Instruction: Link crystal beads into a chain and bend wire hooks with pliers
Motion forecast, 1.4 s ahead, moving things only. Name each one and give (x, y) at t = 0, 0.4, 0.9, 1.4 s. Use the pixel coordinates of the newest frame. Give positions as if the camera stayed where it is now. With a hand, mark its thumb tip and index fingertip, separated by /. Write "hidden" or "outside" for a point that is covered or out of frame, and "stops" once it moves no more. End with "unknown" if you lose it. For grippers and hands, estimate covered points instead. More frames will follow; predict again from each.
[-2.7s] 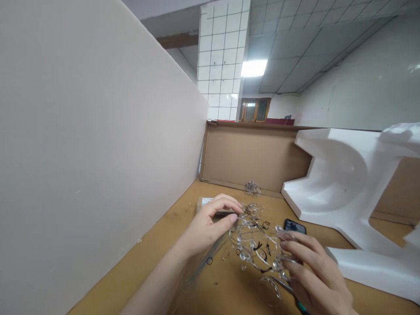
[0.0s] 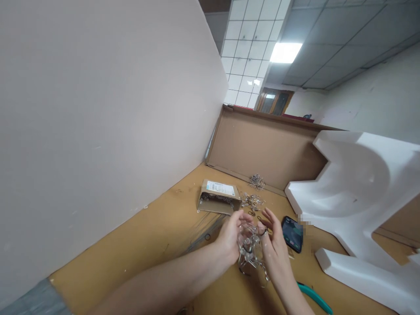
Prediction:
crystal bead and wire chain: (249, 248) (243, 253) (247, 239) (247, 230)
left hand: (243, 211)/(248, 218) (241, 216)/(242, 226) (239, 209)/(239, 221) (235, 199)/(233, 211)
right hand: (258, 226)/(262, 210) (246, 229)/(250, 227) (259, 223)/(255, 220) (261, 237)/(262, 230)

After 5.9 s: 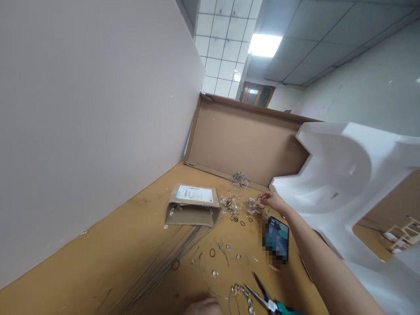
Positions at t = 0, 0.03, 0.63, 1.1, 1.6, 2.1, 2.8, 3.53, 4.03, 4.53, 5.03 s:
crystal bead and wire chain: (256, 208) (256, 209) (252, 210) (259, 209) (246, 259) (232, 281) (230, 291) outside outside outside (232, 309)
right hand: (259, 197)/(258, 195) (259, 198)/(258, 196) (259, 203)/(258, 201) (266, 200)/(263, 199) (249, 252)/(247, 244) (234, 262)/(223, 261) (234, 273)/(225, 264) (234, 290)/(223, 298) (241, 287)/(226, 273) (246, 291)/(232, 274) (246, 293)/(238, 286)

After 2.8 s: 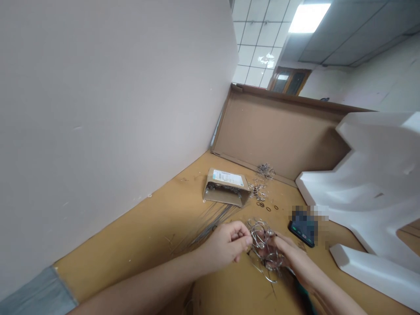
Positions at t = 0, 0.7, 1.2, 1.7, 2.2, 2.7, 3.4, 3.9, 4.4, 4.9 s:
crystal bead and wire chain: (264, 248) (267, 264) (268, 266) (269, 268) (264, 260) (258, 260) (253, 261) (265, 242) (264, 243) (268, 253)
left hand: (251, 241)/(248, 244) (250, 242)/(248, 243) (250, 250)/(250, 245) (250, 253)/(249, 250) (249, 250)/(247, 245) (241, 233)/(244, 239) (249, 232)/(244, 226) (266, 215)/(262, 210) (268, 223)/(269, 217) (276, 222)/(267, 213)
right hand: (266, 237)/(256, 232) (265, 249)/(256, 253) (272, 249)/(257, 238) (276, 252)/(262, 241) (276, 253)/(267, 249) (266, 249)/(263, 227) (262, 244)/(254, 242) (274, 231)/(266, 231) (270, 228)/(264, 228) (267, 234)/(266, 236)

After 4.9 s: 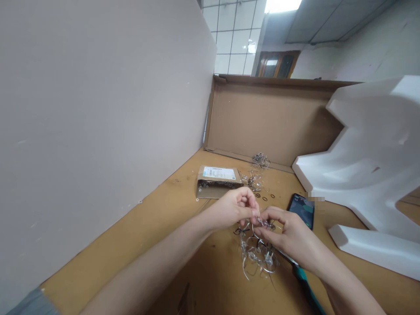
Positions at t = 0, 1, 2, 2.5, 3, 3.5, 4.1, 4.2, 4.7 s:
crystal bead and wire chain: (257, 247) (263, 251) (260, 239) (255, 241) (256, 243) (264, 235) (267, 241) stops
left hand: (263, 214)/(254, 206) (266, 212)/(261, 210) (261, 215)/(263, 214) (259, 223)/(264, 216) (259, 226)/(264, 224) (257, 227)/(264, 225) (263, 223)/(267, 224) (263, 219)/(267, 222) (266, 222)/(271, 223)
right hand: (257, 227)/(256, 230) (261, 221)/(261, 226) (272, 212)/(274, 215) (276, 223)/(272, 227) (273, 229)/(268, 231) (275, 233)/(258, 205) (281, 221)/(273, 193) (285, 216)/(277, 190) (284, 211)/(276, 191)

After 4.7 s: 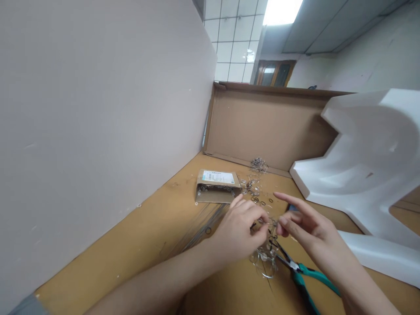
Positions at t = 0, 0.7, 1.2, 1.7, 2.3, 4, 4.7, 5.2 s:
crystal bead and wire chain: (266, 247) (264, 257) (255, 244) (245, 236) (240, 247) (241, 252) stops
green-handled needle-nose pliers: (297, 268) (297, 268) (297, 268) (295, 271) (296, 245) (283, 245) (283, 241) (285, 241)
left hand: (264, 226)/(269, 227) (272, 234)/(273, 235) (260, 221)/(262, 222) (251, 216)/(255, 221) (247, 225)/(252, 230) stops
right hand: (281, 215)/(274, 196) (278, 215)/(273, 205) (292, 209)/(288, 204) (323, 303)/(299, 267) (334, 255)/(316, 236) (335, 252)/(310, 240) (341, 249)/(310, 235) (344, 247)/(309, 231)

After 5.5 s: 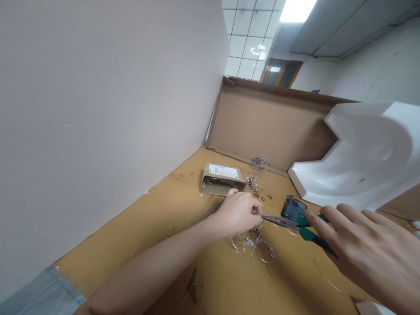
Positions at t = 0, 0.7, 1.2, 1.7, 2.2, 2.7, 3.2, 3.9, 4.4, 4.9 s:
crystal bead and wire chain: (248, 237) (248, 237) (247, 232) (248, 232) (259, 238) (247, 215) (262, 217) (263, 216) (268, 206) (270, 193)
green-handled needle-nose pliers: (297, 226) (297, 227) (300, 222) (283, 243) (281, 248) stops
left hand: (257, 216)/(261, 221) (257, 217)/(262, 221) (256, 213)/(260, 216) (257, 214)/(260, 214) (267, 218)/(268, 215) (252, 201)/(256, 196) (261, 194)/(258, 190) (255, 191)/(260, 183) (258, 200)/(258, 188) (237, 227)/(245, 222)
right hand: (340, 236)/(313, 223) (343, 238)/(315, 227) (327, 231)/(314, 217) (289, 249)/(293, 248) (281, 245)/(281, 240) (282, 190)/(263, 186) (282, 198)/(273, 198) (274, 208)/(273, 204) (280, 197)/(277, 193) unknown

